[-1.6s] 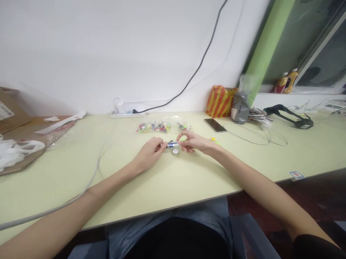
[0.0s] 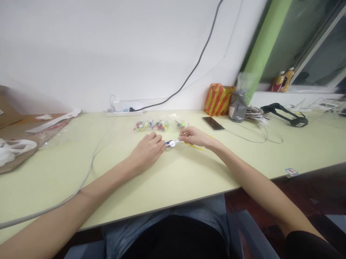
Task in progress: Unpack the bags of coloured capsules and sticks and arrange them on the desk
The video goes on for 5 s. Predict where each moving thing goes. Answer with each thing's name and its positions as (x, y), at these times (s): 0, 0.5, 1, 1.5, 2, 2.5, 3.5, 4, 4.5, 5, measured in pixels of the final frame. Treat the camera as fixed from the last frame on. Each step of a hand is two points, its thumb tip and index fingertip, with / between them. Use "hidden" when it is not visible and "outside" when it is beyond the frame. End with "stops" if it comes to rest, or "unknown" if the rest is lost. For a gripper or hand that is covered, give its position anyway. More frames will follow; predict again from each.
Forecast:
yellow round capsule: (211, 137) (211, 137) (211, 137) (197, 141) (178, 147) (177, 150) stops
white round capsule: (172, 144) (180, 143) (165, 140) stops
white stick: (175, 142) (181, 142) (170, 137) stops
yellow stick: (197, 147) (197, 147) (197, 147) (197, 147) hidden hidden (172, 145) (175, 149) stops
blue capsule with stick: (168, 143) (174, 142) (161, 137) stops
left hand: (166, 147)/(163, 150) (170, 156)/(180, 146) (165, 153)/(170, 139) (164, 152)/(168, 140) (167, 151)/(177, 135) (171, 159)/(181, 150) (167, 147)/(167, 150) (169, 152)/(169, 153) (167, 152)/(178, 151) (166, 151)/(178, 150)
right hand: (177, 139)/(183, 142) (191, 127)/(194, 129) (210, 139)/(211, 136) (198, 135)/(198, 133) (179, 150)/(178, 148) (193, 146)/(193, 146) (176, 141)/(176, 142) (180, 144)/(182, 144) (179, 143)/(180, 145) (178, 145)/(179, 148)

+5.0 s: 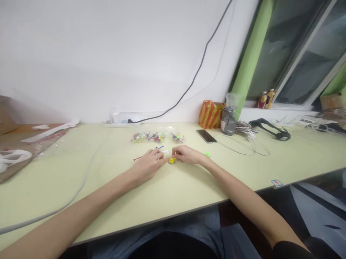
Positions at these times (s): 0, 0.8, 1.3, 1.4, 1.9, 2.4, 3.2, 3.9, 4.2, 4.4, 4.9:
yellow round capsule: (172, 161) (164, 162) stops
left hand: (162, 163)/(173, 162) (159, 161)/(164, 162) (158, 160)/(164, 161) (158, 160)/(164, 161) (159, 160)/(165, 161) (158, 161)/(166, 161) (160, 163)/(167, 162) (160, 163)/(166, 163) (160, 163)/(166, 163) (159, 163)/(166, 163) (160, 165)/(170, 162)
right hand: (174, 157)/(174, 160) (192, 131)/(191, 131) (200, 137)/(206, 132) (200, 138)/(207, 132) (206, 141)/(211, 133) (206, 140)/(211, 134) (206, 141)/(208, 135) unknown

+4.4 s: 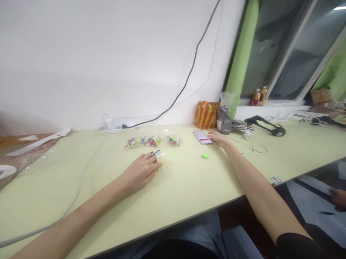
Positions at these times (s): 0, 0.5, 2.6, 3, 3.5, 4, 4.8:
yellow round capsule: (160, 166) (160, 166) (160, 166) (158, 165) (156, 163) (154, 161) hidden
yellow stick: (163, 164) (163, 164) (163, 164) (161, 163) (158, 161) (157, 160) hidden
left hand: (156, 169)/(163, 168) (157, 171)/(167, 167) (240, 249)/(248, 246) (163, 159)/(165, 141) (153, 164)/(162, 160) (155, 163)/(161, 153) (151, 160)/(158, 156)
right hand: (206, 137)/(207, 134) (208, 134)/(209, 132) (211, 138)/(211, 133) (209, 138)/(210, 133) (209, 139)/(209, 134) (210, 140)/(210, 134) (197, 152)/(199, 150)

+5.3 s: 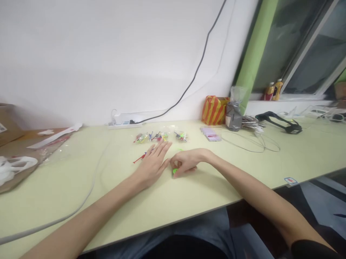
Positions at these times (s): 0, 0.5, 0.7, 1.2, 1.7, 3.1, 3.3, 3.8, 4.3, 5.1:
green round capsule: (175, 171) (175, 166) (175, 164) (175, 164) (175, 164) (175, 164) (175, 164) (175, 164) (175, 165) (163, 172)
green stick: hidden hidden hidden (180, 146) (172, 154) (173, 161) (174, 161) (176, 162) (178, 165) (161, 172)
blue capsule with stick: (158, 148) (156, 150) (156, 150) (156, 150) hidden hidden hidden hidden hidden (166, 150)
left hand: (170, 160)/(173, 145) (171, 168)/(180, 167) (172, 167)/(177, 168) (167, 168)/(182, 162) (166, 157)/(167, 157) (168, 160)/(167, 164) (168, 160)/(166, 165) (168, 161)/(165, 168) (164, 156)/(166, 151) (161, 160)/(168, 147)
right hand: (175, 185)/(179, 173) (179, 149)/(182, 149) (180, 149)/(182, 149) (180, 145)/(181, 147) (171, 156)/(175, 154) (176, 160)/(186, 161) (177, 160)/(187, 161) (177, 162)/(186, 162) (173, 163)/(177, 162) (163, 175)/(165, 168)

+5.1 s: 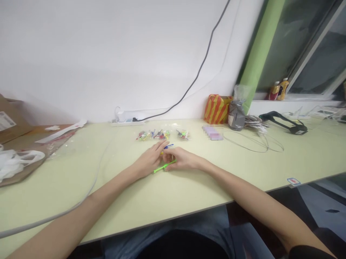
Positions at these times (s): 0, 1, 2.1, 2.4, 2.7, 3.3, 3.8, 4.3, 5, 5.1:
green round capsule: (165, 167) hidden hidden hidden hidden hidden hidden hidden (186, 146) (185, 142)
green stick: (163, 168) hidden hidden hidden hidden hidden hidden hidden (185, 147) (184, 143)
blue capsule with stick: (167, 147) hidden hidden (187, 142) (187, 142) (187, 142) (187, 142) (187, 142) (187, 142) hidden
clear plastic bag: hidden hidden (161, 147) (159, 147) (159, 148) (159, 144) (165, 161) (158, 152) (147, 149) (148, 149)
left hand: (162, 156)/(170, 144) (123, 142)/(126, 141) (155, 144)/(164, 135) (156, 145)/(164, 134) (158, 146)/(165, 136) (153, 144)/(159, 141) (162, 158)/(174, 142) (153, 155)/(163, 136) (144, 155)/(147, 132) (145, 153)/(146, 131)
right hand: (164, 171)/(167, 164) (181, 148)/(177, 147) (170, 150)/(161, 146) (161, 161)/(155, 153) (164, 153)/(158, 149) (166, 154)/(154, 149) (167, 159)/(156, 158) (181, 160)/(170, 158) (194, 144)/(195, 148) (194, 139)/(194, 142)

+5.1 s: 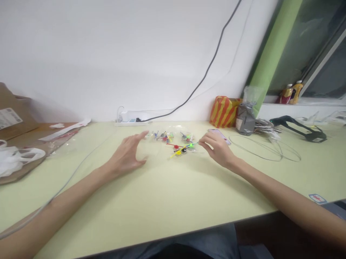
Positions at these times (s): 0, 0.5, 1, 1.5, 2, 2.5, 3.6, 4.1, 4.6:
yellow round capsule: (178, 153) (178, 153) (178, 153) (177, 153) (174, 162) (177, 163) (158, 161) (158, 163) (157, 164)
green round capsule: (190, 145) (164, 153) (149, 151) (146, 148) hidden hidden hidden hidden hidden
yellow stick: (176, 154) (176, 154) (176, 154) (176, 155) (175, 165) (177, 164) hidden hidden (155, 165)
green stick: (189, 146) (165, 153) (149, 152) (146, 149) hidden hidden hidden hidden hidden
black capsule with stick: (184, 150) (184, 150) (184, 150) (184, 150) hidden hidden (178, 156) (187, 137) (183, 144)
clear plastic bag: (150, 151) (162, 153) (157, 149) (154, 147) (163, 155) (163, 156) (165, 157) (167, 161) (164, 159)
left hand: (147, 155)/(148, 131) (161, 158)/(162, 133) (154, 151)/(155, 128) (149, 147)/(152, 126) (158, 153)/(162, 134) (157, 156)/(162, 134) (162, 157)/(167, 134) (164, 157)/(163, 131) (160, 149)/(161, 139)
right hand: (200, 143)/(199, 146) (176, 152)/(174, 156) (181, 149)/(181, 148) (180, 149)/(179, 151) (177, 160)/(174, 162) (180, 157)/(178, 162) (180, 156)/(177, 157) (197, 129)/(197, 132) (189, 138)/(191, 140)

